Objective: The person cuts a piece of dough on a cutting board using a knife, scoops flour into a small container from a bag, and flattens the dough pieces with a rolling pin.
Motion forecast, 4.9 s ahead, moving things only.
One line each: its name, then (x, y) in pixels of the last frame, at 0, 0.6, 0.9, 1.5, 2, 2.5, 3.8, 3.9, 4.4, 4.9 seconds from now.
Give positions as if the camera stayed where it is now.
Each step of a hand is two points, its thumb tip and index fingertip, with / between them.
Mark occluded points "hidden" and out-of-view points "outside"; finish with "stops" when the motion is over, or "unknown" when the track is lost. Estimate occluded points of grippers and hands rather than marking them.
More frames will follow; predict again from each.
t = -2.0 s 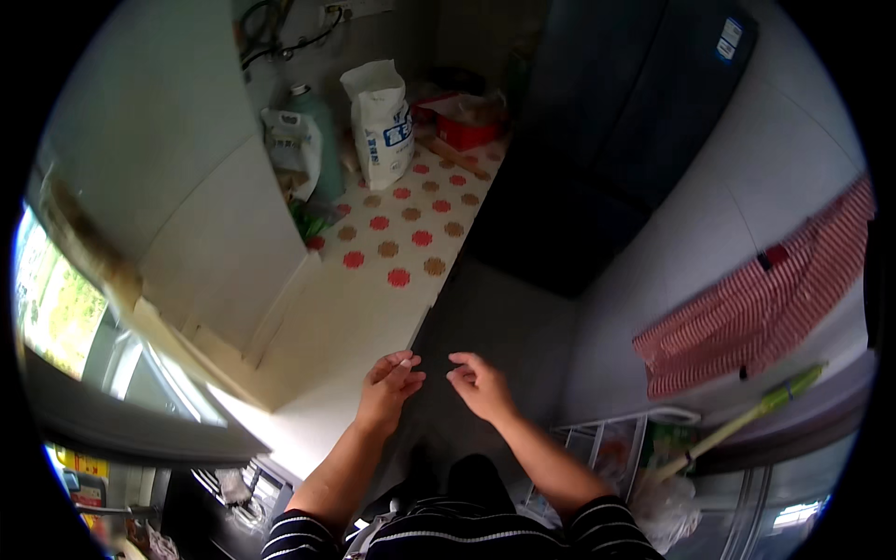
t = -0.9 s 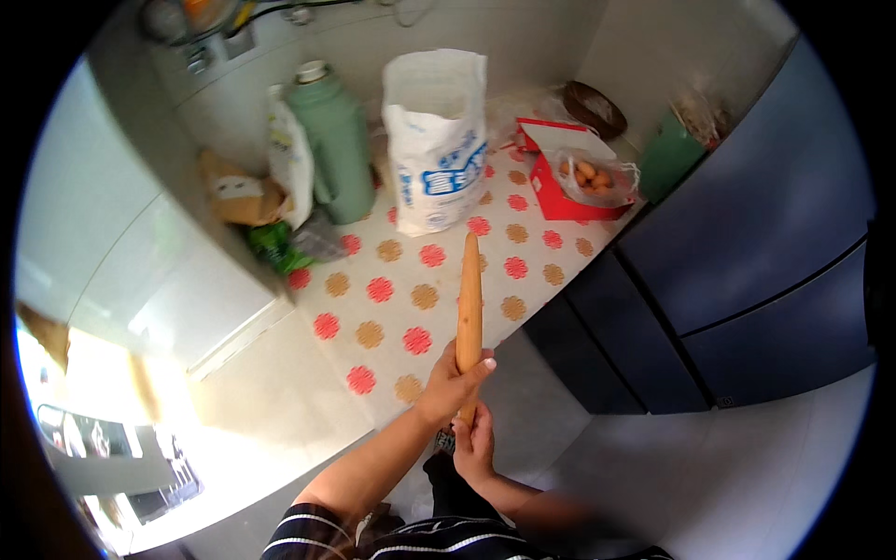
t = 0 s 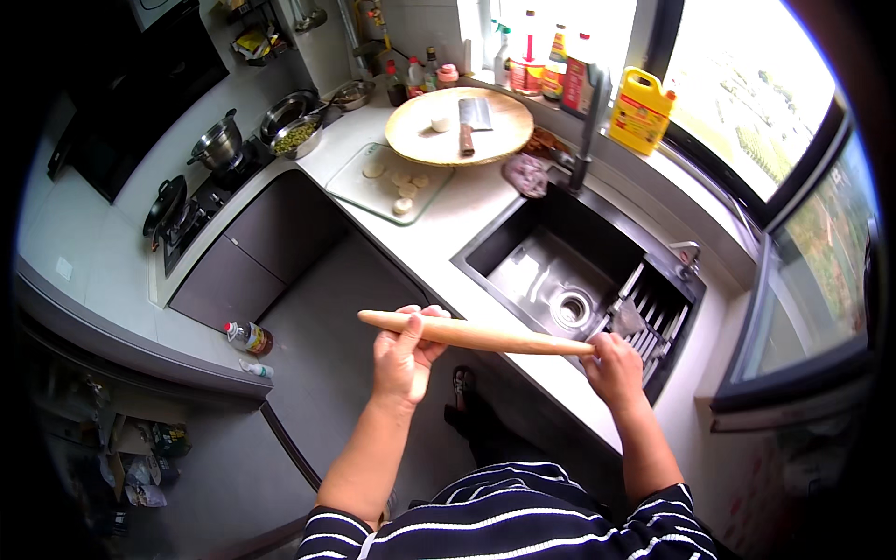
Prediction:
wooden rolling pin: (476, 336) (347, 137) (364, 150) (344, 119) (350, 136) (335, 128) (325, 112) (324, 108) (319, 113) (320, 123)
piece of dough: (374, 168) (374, 168) (385, 186) (362, 192) (367, 199) (370, 195) (351, 186) (351, 179) (376, 179) (375, 191)
left hand: (423, 316)/(427, 313) (333, 185)/(349, 192) (381, 188)/(373, 187) (352, 180)/(353, 169) (376, 188)/(392, 170) (350, 195)/(368, 177) (341, 190)/(358, 176) (347, 181)/(360, 173) (374, 169)/(380, 178) (377, 187)/(381, 179)
right hand: (576, 360)/(588, 339) (424, 237)/(437, 224) (400, 228)/(417, 222) (370, 208)/(386, 201) (377, 209)/(408, 201) (348, 218)/(383, 207) (358, 208)/(364, 189) (358, 205)/(364, 184) (355, 200)/(360, 189) (357, 210)/(362, 200)

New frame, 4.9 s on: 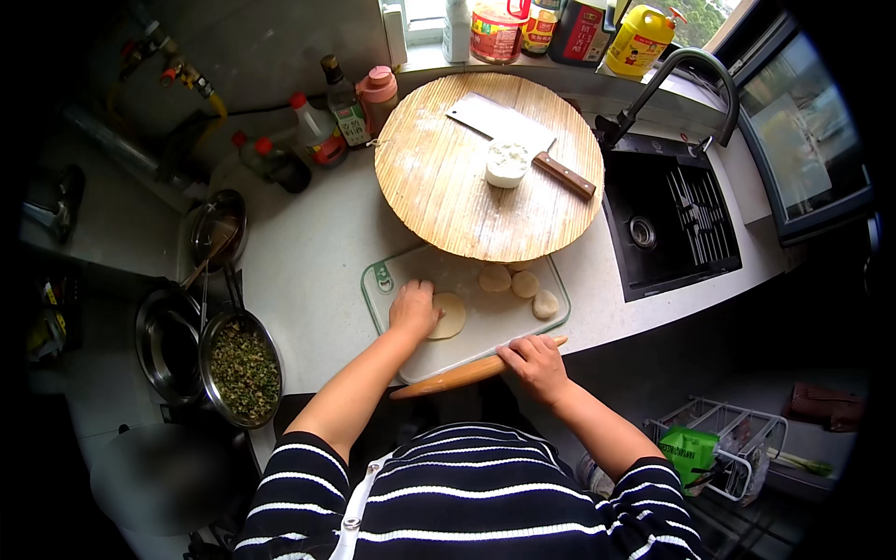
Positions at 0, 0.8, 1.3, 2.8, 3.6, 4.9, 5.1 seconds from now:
wooden rolling pin: (476, 371) (452, 332) (453, 321) (448, 341) (479, 367) (453, 348) (456, 333)
piece of dough: (442, 315) (444, 325) (445, 322) (444, 347) (435, 321) (447, 318) (450, 313)
left hand: (439, 309)/(427, 295) (416, 312)/(398, 279) (424, 290)/(405, 258) (441, 352)/(454, 335) (419, 328)/(428, 331) (420, 354)/(409, 315) (425, 330)/(411, 293)
right hand: (514, 361)/(503, 348) (471, 340)/(490, 298) (466, 337)/(499, 293) (495, 366)/(485, 336) (512, 368)/(497, 354) (468, 386)/(482, 333) (469, 360)/(486, 310)

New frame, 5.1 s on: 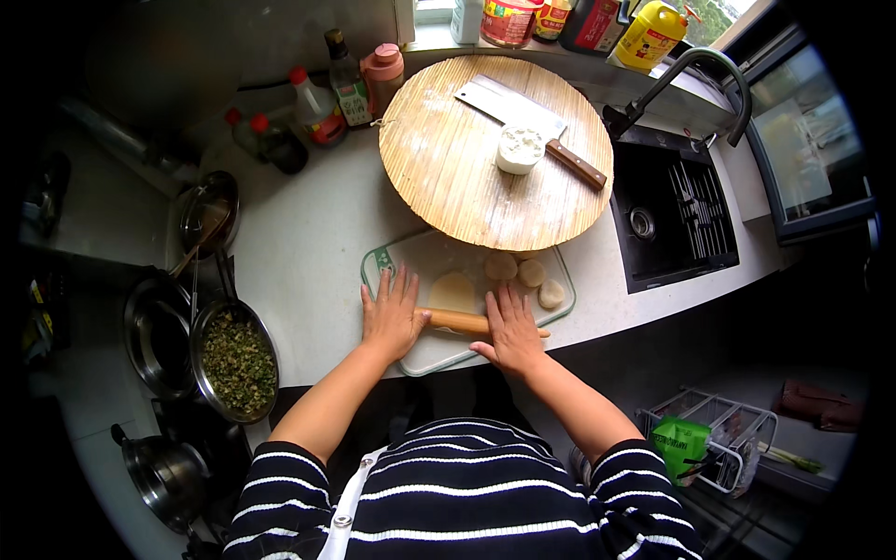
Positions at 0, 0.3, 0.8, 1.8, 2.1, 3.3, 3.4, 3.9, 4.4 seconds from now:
wooden rolling pin: (459, 322) (454, 351) (466, 358) (455, 319) (459, 314) (454, 293) (451, 281) (451, 315) (471, 329)
piece of dough: (454, 301) (450, 316) (450, 321) (442, 300) (443, 304) (442, 309) (441, 307) (443, 317) (438, 293)
left hand: (427, 319)/(413, 280) (416, 369)/(410, 330) (455, 297)/(450, 283) (428, 323)/(410, 287) (429, 313)/(408, 276) (418, 281)/(392, 249) (418, 252)/(390, 226) (422, 326)/(409, 283) (427, 274)/(434, 270)
right hand: (472, 350)/(490, 298) (488, 368)/(477, 347) (493, 369)/(480, 353) (471, 355)/(485, 302) (471, 345)/(488, 289) (455, 306)/(486, 257) (451, 282)/(486, 238) (465, 341)/(478, 299) (491, 330)/(481, 313)

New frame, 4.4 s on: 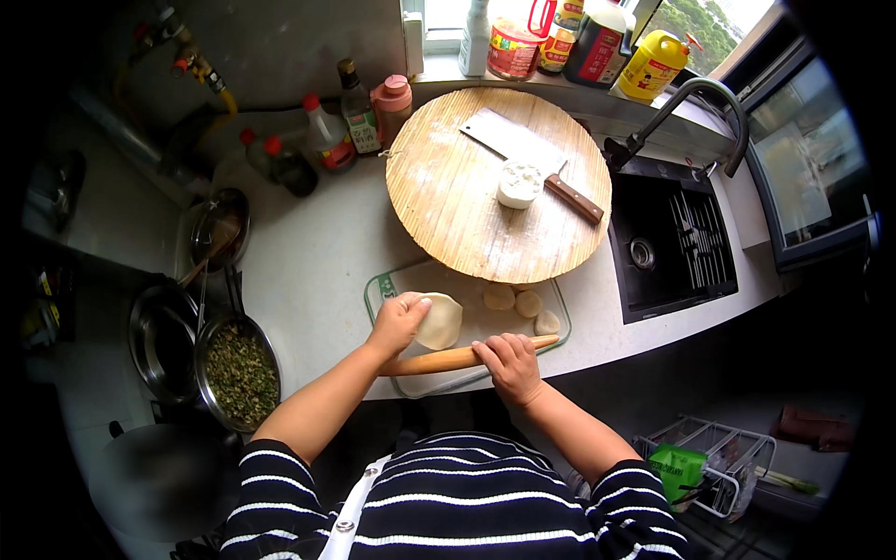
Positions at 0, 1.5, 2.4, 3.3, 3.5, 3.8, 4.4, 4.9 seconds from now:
wooden rolling pin: (468, 357) (450, 311) (442, 355) (492, 381) (486, 383) (476, 378) (459, 344) (454, 354)
piece of dough: (437, 321) (435, 330) (440, 328) (453, 295) (441, 304) (441, 325) stops
left hand: (427, 303)/(434, 299) (422, 275)/(396, 248) (411, 344)/(397, 309) (442, 297)/(435, 298) (435, 327)/(434, 331) (413, 347)/(405, 330) (432, 358)/(413, 314) (422, 370)/(409, 327)
right hand: (487, 358)/(478, 341) (457, 316)/(492, 278) (471, 379)/(465, 348) (525, 396)/(514, 376) (518, 395)/(504, 376) (509, 387)/(494, 368) (471, 380)/(487, 331) (496, 374)/(485, 348)

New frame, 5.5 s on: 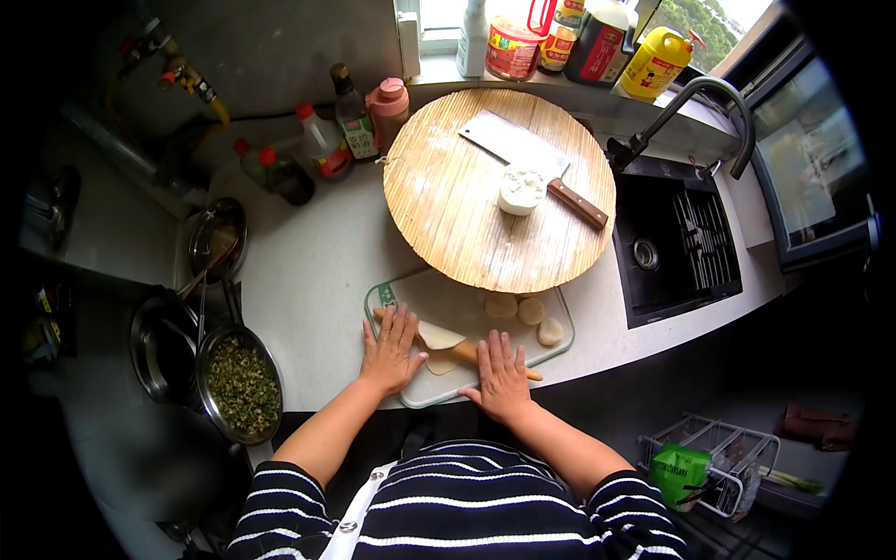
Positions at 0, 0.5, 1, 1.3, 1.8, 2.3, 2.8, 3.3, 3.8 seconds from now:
wooden rolling pin: (458, 346) (471, 317) (492, 322) (500, 341) (489, 340) (464, 361) (459, 374) (462, 371) (478, 349)
piece of dough: (442, 343) (446, 340) (449, 331) (447, 337) (424, 327) (435, 358) (433, 355) (435, 365) (438, 351)
left hand: (426, 353)/(412, 312) (439, 293)/(425, 262) (441, 309)/(433, 295) (443, 313)/(437, 304) (418, 339)/(419, 338) (427, 380)/(414, 353) (423, 404)/(405, 358) (424, 399)/(408, 355) (438, 330)/(425, 312)
right hand: (460, 388)/(487, 338) (492, 334)/(495, 306) (517, 362)/(526, 336) (527, 379)/(538, 355) (525, 380)/(535, 356) (491, 376)/(486, 352) (468, 420)/(481, 368) (473, 410)/(488, 357) (489, 353)/(486, 338)

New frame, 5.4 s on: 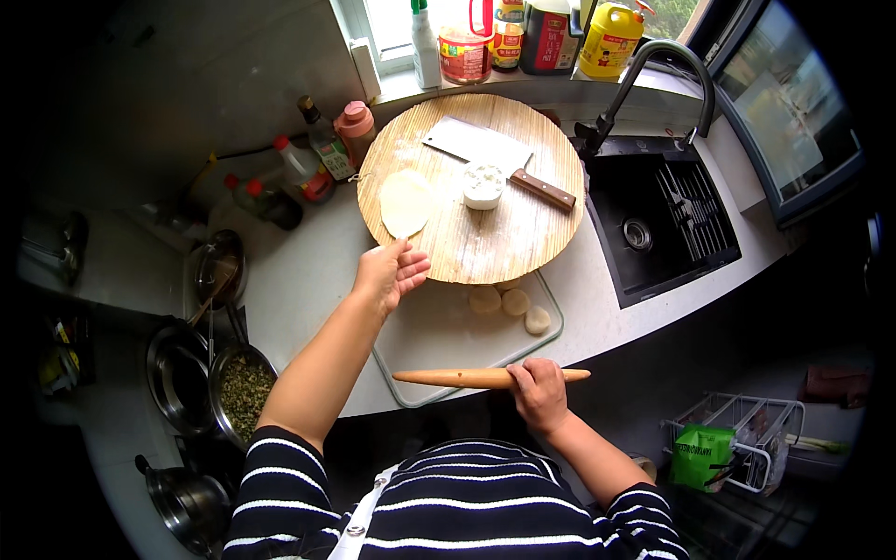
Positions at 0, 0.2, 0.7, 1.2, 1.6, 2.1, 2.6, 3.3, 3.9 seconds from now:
wooden rolling pin: (490, 378) (495, 382) (497, 386) (459, 352) (458, 360) (461, 371) (527, 373) (495, 315) (495, 318)
piece of dough: (484, 300) (484, 300) (457, 318) (428, 343) (432, 347) (429, 343) (432, 352) (420, 335) (412, 348)
left hand: (407, 241)/(414, 249) (467, 329)/(462, 323) (453, 334)/(465, 324) (413, 332)/(400, 309) (423, 349)/(403, 317) (411, 365)/(401, 335) (431, 343)/(425, 331) (408, 333)/(411, 327) (403, 345)/(405, 339)
right hand: (518, 380)/(512, 367) (520, 383)/(514, 371) (519, 386)/(513, 373) (456, 361)/(463, 331) (451, 378)/(464, 330) (472, 383)/(461, 357) (551, 392)/(541, 368) (502, 301)/(500, 284) (487, 172)/(484, 172)

